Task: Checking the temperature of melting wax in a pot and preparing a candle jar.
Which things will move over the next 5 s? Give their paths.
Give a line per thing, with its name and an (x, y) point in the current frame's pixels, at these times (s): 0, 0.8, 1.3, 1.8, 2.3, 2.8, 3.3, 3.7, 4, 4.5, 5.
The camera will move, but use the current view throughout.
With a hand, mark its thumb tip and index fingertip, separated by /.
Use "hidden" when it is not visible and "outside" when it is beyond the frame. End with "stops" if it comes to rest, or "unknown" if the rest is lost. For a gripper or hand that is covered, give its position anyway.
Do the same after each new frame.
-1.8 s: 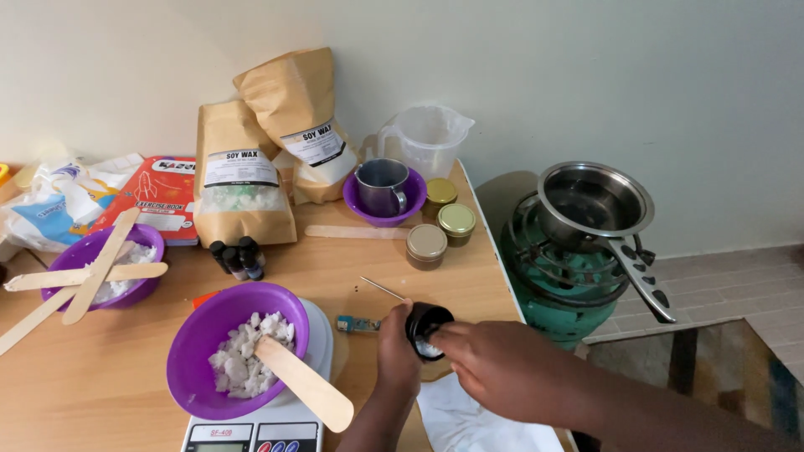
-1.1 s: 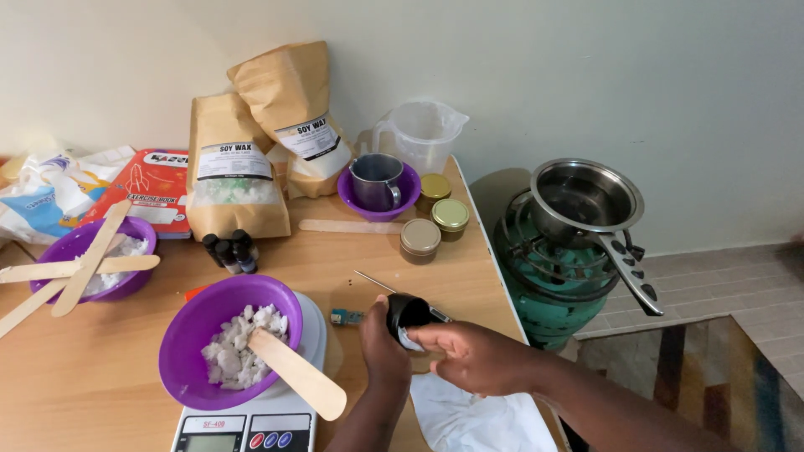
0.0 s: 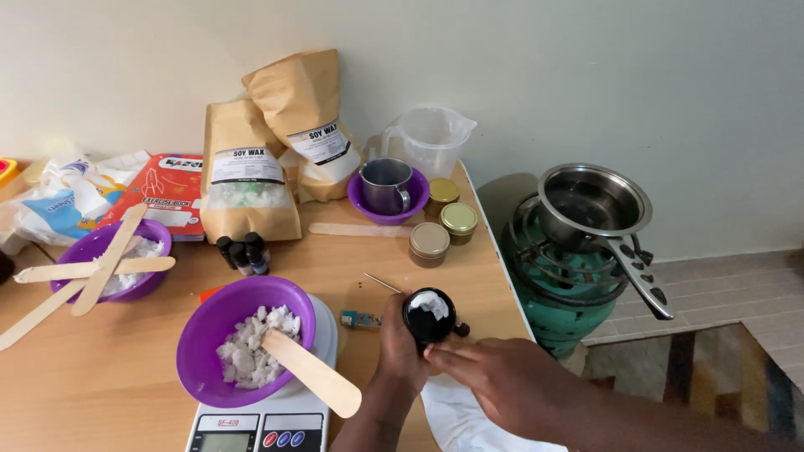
small black candle jar: (428, 315) (430, 320) (424, 324) (419, 322) (422, 314) (410, 317) (415, 318) (418, 318) (444, 335) (452, 336) (453, 338)
crumpled white tissue wad: (430, 304) (431, 303) (429, 340) (425, 332) (438, 325) (497, 318) (490, 325) (494, 325) (501, 312) (497, 305) (502, 314)
left hand: (411, 294)/(444, 311) (414, 294)/(426, 318) (406, 299)/(429, 299) (400, 301)/(425, 303) (406, 296)/(425, 293) (389, 289)/(426, 292) (396, 292)/(432, 294) (400, 290)/(438, 294) (433, 296)/(470, 317) (441, 297)/(476, 318) (443, 298)/(459, 321)
right hand: (477, 386)/(427, 355) (479, 329)/(439, 309) (479, 344)/(434, 347) (443, 369)/(401, 334) (447, 341)/(457, 334) (516, 336)/(536, 339) (503, 336)/(491, 309) (503, 332)/(494, 309) (505, 323)/(504, 303) (503, 313)/(497, 294) (508, 315)/(509, 294)

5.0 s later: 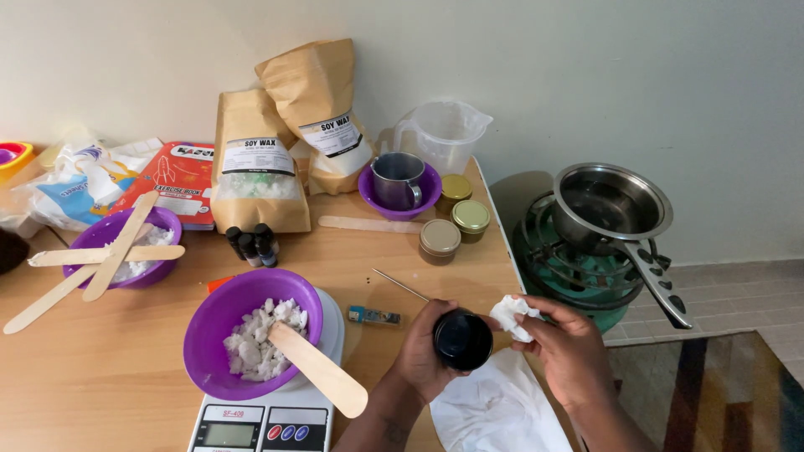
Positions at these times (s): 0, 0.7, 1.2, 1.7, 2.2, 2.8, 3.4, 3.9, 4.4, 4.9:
small black candle jar: (462, 340) (456, 336) (457, 333) (451, 334) (450, 331) (453, 331) (437, 324) (473, 303) (459, 324) (460, 323)
crumpled white tissue wad: (513, 316) (509, 317) (468, 321) hidden hidden (461, 324) (438, 342) (450, 345) (462, 348) hidden
left hand: (454, 299)/(469, 324) (447, 297)/(486, 317) (444, 300)/(469, 310) (441, 305)/(468, 313) (439, 305)/(468, 314) (437, 302)/(470, 314) (413, 302)/(447, 304) (431, 298)/(465, 290) (445, 302)/(441, 330) (447, 334)/(461, 292)
right hand: (519, 318)/(521, 297) (515, 322)/(506, 301) (473, 347)/(462, 331) (469, 360)/(455, 367) (458, 347)/(444, 333) (479, 365)/(468, 357) (439, 338)/(451, 356) (483, 319)/(484, 335) (461, 354)/(462, 367) (493, 338)/(468, 330)

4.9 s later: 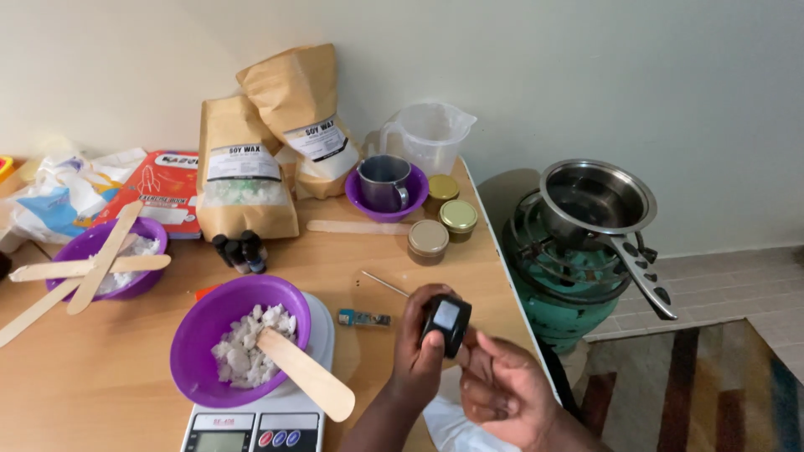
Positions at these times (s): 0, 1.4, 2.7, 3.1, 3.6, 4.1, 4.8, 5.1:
small black candle jar: (446, 324) (467, 314) (444, 332) (429, 321) (450, 314) (443, 317) (417, 311) (420, 311)
crumpled white tissue wad: hidden (485, 335) hidden (440, 347) (467, 333) (481, 323) (502, 309) (488, 299)
left hand: (433, 336)/(447, 293) (423, 296)/(462, 301) (438, 303)/(447, 314) (414, 303)/(426, 296) (455, 325)/(454, 283) (442, 308)/(447, 292) (398, 282)/(437, 293) (401, 281)/(439, 295)
right hand: (481, 337)/(456, 331) (475, 350)/(458, 327) (464, 349)/(450, 342) (434, 352)/(416, 338) (470, 325)/(470, 328) (457, 345)/(440, 336) (532, 302)/(531, 312) (499, 311)/(494, 293)

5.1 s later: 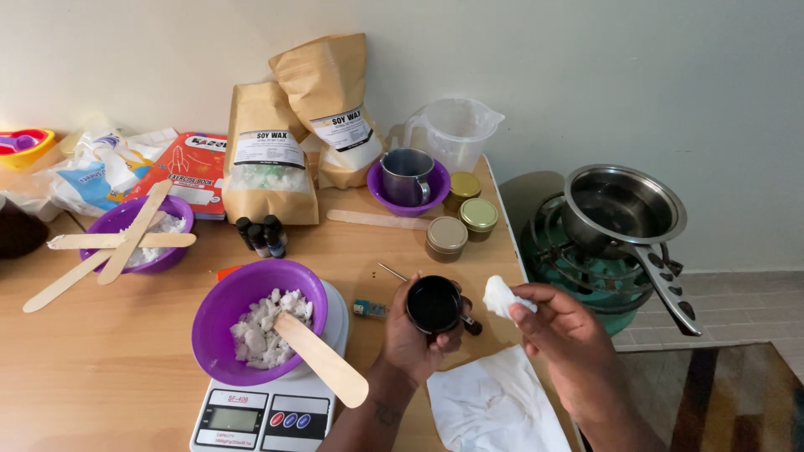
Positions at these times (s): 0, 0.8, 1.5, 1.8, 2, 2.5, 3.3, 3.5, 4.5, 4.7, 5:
small black candle jar: (435, 305) (453, 327) (464, 335) (473, 331) (455, 317) (467, 321) (480, 345) (486, 376) (427, 317) (437, 321) (439, 319)
crumpled white tissue wad: (505, 298) (449, 293) (483, 353) (485, 299) (473, 304) (480, 338) (492, 399) (496, 419) (336, 219) stops
left hand: (418, 274)/(455, 290) (444, 291)/(461, 315) (463, 340)/(469, 310) (468, 300)/(476, 316) (437, 284)/(454, 317) (450, 294)/(451, 317) (487, 352)/(482, 315) (473, 384)/(494, 335) (404, 286)/(461, 285) (413, 291)/(471, 293) (416, 287)/(473, 293)
right hand: (516, 310)/(511, 292) (449, 308)/(435, 299) (467, 327)/(476, 335) (487, 308)/(489, 313) (474, 328)/(477, 294) (474, 319)/(477, 282) (494, 362)/(496, 369) (499, 406)/(507, 427) (440, 251)/(439, 221) (501, 294)/(496, 296) (515, 355)/(510, 348)

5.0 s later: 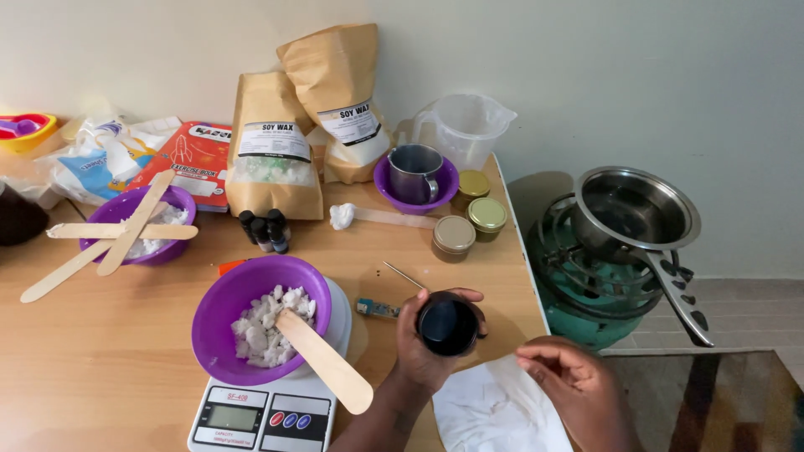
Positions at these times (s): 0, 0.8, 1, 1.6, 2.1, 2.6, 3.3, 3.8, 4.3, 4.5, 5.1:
small black candle jar: (447, 324) (445, 324) (445, 319) (498, 328) (643, 170) (625, 220) (637, 219) stops
black digital probe thermometer: (416, 281) (416, 281) (416, 281) (416, 281) (416, 281) (416, 281) (416, 281) (441, 295) (437, 298) (439, 297) (449, 293)
left hand: (425, 290)/(483, 298) (424, 288)/(482, 299) (423, 285)/(481, 295) (467, 307)/(506, 312) (473, 311)/(522, 317) (466, 313)/(515, 324) (466, 310)/(513, 320) (437, 298)/(457, 336) (429, 297)/(442, 340) (420, 295)/(431, 339) (428, 301)/(433, 341)
right hand: (523, 363)/(519, 355) (483, 406)/(512, 431) (499, 407)/(489, 411) (522, 367)/(520, 341) (671, 177)/(663, 174) (627, 214)/(627, 215) unknown

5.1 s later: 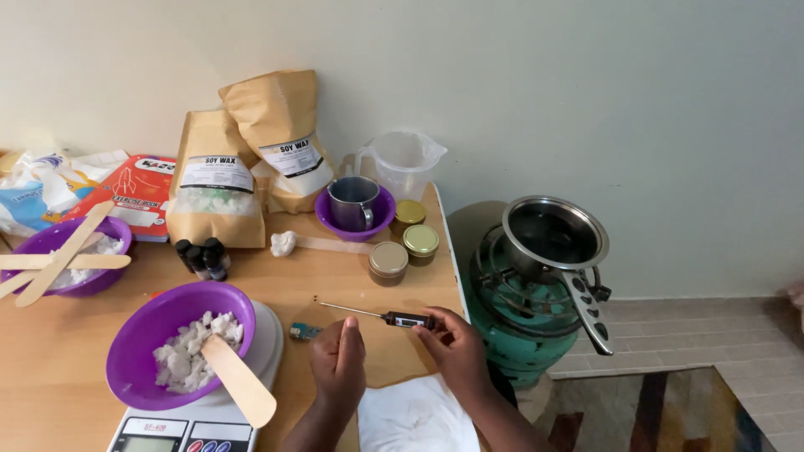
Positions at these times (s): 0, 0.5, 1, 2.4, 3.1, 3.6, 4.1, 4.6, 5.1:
black digital probe thermometer: (382, 316) (368, 301) (371, 286) (311, 300) (311, 300) (311, 300) (311, 300) (332, 299) (587, 210)
left hand: (349, 321)/(354, 360) (391, 331)/(390, 324) (397, 346)/(390, 305) (379, 325)/(372, 349) (370, 321)/(357, 352) (371, 324)/(358, 352) (391, 339)/(376, 360) (391, 350)/(378, 364) (418, 362)/(403, 377)
right hand: (416, 330)/(422, 312) (404, 343)/(407, 303) (406, 345)/(401, 306) (431, 331)/(413, 322) (437, 334)/(428, 341) (430, 323)/(418, 329) (423, 319)/(414, 323) (374, 306)/(374, 295) (636, 209)/(638, 209)

